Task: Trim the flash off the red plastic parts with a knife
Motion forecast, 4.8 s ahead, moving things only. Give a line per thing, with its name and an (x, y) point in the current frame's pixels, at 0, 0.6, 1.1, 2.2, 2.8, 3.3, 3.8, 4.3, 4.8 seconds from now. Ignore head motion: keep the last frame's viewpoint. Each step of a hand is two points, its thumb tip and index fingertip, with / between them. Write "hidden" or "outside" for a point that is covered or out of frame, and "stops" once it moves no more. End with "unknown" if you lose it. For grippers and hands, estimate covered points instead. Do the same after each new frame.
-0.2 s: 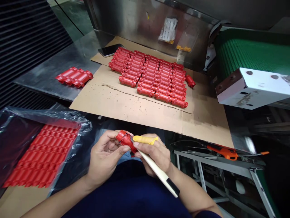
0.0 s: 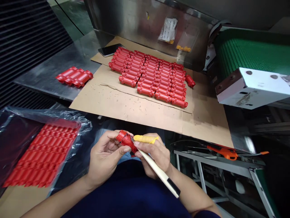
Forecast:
cream-handled utility knife: (156, 169) (165, 173) (159, 144) (159, 132) (158, 134) (169, 147) (167, 148) (166, 151) (167, 161)
red plastic tubular part: (127, 141) (128, 139) (134, 142) (133, 142) (131, 142) (130, 140) (129, 141) (129, 141) (127, 140)
left hand: (130, 146)/(125, 140) (128, 144)/(122, 135) (134, 149)/(137, 139) (134, 149)/(133, 138) (131, 146)/(128, 134) (129, 140)/(125, 130) (130, 141)/(125, 131) (127, 142)/(123, 131) (125, 140)/(120, 129)
right hand: (138, 153)/(134, 146) (145, 153)/(140, 147) (140, 140)/(138, 145) (140, 139)/(140, 144) (143, 146)/(146, 149) (147, 142)/(142, 133) (144, 142)/(139, 137) (144, 144)/(139, 139) (144, 150)/(141, 143)

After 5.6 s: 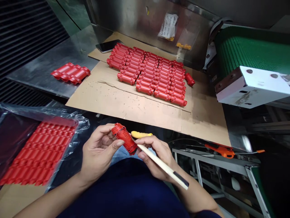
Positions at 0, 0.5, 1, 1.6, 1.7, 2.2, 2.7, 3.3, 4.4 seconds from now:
cream-handled utility knife: (161, 164) (162, 140) (184, 144) (163, 135) (165, 145) (150, 171) (149, 171) (152, 167) (161, 177)
red plastic tubular part: (125, 138) (126, 139) (125, 138) (120, 135) (120, 130) (126, 139) stops
left hand: (124, 140)/(117, 129) (124, 141)/(119, 128) (122, 138)/(119, 125) (122, 138)/(124, 127) (121, 132)/(121, 124) (125, 130)/(133, 126) (127, 131)/(134, 127) (125, 131)/(133, 127) (125, 128)/(131, 124)
right hand: (138, 155)/(136, 143) (151, 136)/(144, 134) (166, 150)/(154, 148) (137, 135)/(141, 140) (141, 139)/(140, 137) (126, 163)/(120, 154) (126, 164)/(118, 155) (129, 160)/(125, 155) (127, 198)/(122, 192)

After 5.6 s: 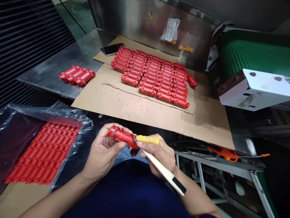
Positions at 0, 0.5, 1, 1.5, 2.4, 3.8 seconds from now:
cream-handled utility knife: (162, 169) (165, 164) (159, 175) (166, 168) (162, 176) (169, 168)
left hand: (127, 140)/(121, 128) (125, 141)/(116, 129) (129, 134)/(128, 127) (130, 140)/(125, 125) (128, 139)/(126, 124) (126, 137)/(123, 123)

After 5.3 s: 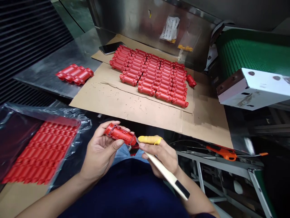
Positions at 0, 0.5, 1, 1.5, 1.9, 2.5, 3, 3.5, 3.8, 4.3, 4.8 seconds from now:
cream-handled utility knife: (165, 172) (162, 173) (173, 155) (157, 177) (165, 174) (159, 176) (162, 175) (162, 179) (177, 149) (181, 150) (181, 149)
red plastic tubular part: (121, 134) (120, 136) (121, 136) (120, 142) (117, 141) (118, 143) (118, 142) (121, 139) (122, 139) (122, 135) (66, 68)
left hand: (124, 138)/(118, 123) (124, 140)/(118, 123) (125, 141)/(119, 123) (128, 147)/(121, 135) (125, 145)/(116, 132) (126, 148)/(119, 134) (124, 147)/(119, 129) (126, 145)/(120, 122) (124, 144)/(118, 121) (119, 131)/(121, 119) (95, 80)/(83, 73)
right hand: (145, 154)/(140, 146) (142, 154)/(136, 147) (154, 142)/(152, 135) (138, 155)/(131, 145) (145, 152)/(141, 142) (138, 155)/(131, 148) (139, 158)/(132, 149) (138, 154)/(134, 155) (166, 162)/(154, 160) (159, 137)/(156, 134) (160, 136)/(157, 134)

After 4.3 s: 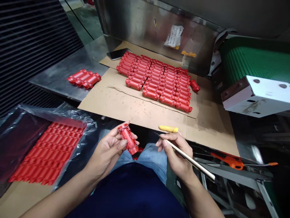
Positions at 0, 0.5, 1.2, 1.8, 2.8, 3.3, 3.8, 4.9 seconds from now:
cream-handled utility knife: (187, 157) (186, 156) (188, 149) (165, 144) (161, 144) (162, 144) (160, 145) (163, 139)
red plastic tubular part: (128, 139) (80, 73) (75, 74) stops
red plastic tubular part: (123, 71) (123, 71) (115, 85) (139, 162) (140, 165) (139, 167) (138, 166) (138, 169)
left hand: (126, 134)/(127, 122) (103, 84)/(93, 77) (123, 93)/(122, 86) (129, 159)/(144, 164) (132, 160)/(145, 166) (130, 161)/(143, 166) (130, 160)/(142, 167) (128, 162)/(141, 169)
right hand: (165, 142)/(161, 139) (165, 142)/(162, 139) (168, 138)/(164, 140) (145, 156)/(143, 151) (139, 157)/(144, 152) (147, 148)/(143, 151) (144, 156)/(143, 152) (150, 147)/(145, 145)

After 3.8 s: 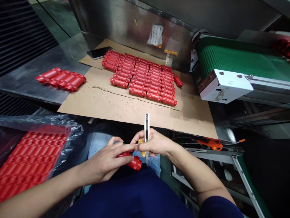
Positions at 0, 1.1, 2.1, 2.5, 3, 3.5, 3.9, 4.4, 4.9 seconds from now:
cream-handled utility knife: (147, 137) (151, 131) (134, 164) (152, 140) (138, 160) (153, 150) (163, 131) (137, 174) (165, 144)
red plastic tubular part: (129, 160) (129, 163) (129, 165) (129, 166) (128, 167) (127, 166) stops
left hand: (121, 156)/(133, 160) (119, 158)/(132, 161) (121, 162)/(131, 163) (121, 162)/(133, 163) (121, 164)/(130, 166) (119, 163)/(131, 163) (115, 159)/(128, 164) (116, 162)/(128, 166) (115, 159)/(127, 162)
right hand: (133, 148)/(132, 146) (139, 140)/(134, 139) (135, 146)/(135, 146) (138, 139)/(139, 143) (136, 145)/(137, 145) (142, 134)/(142, 137) (145, 133)/(145, 136) (134, 146)/(135, 147) (147, 131)/(146, 135)

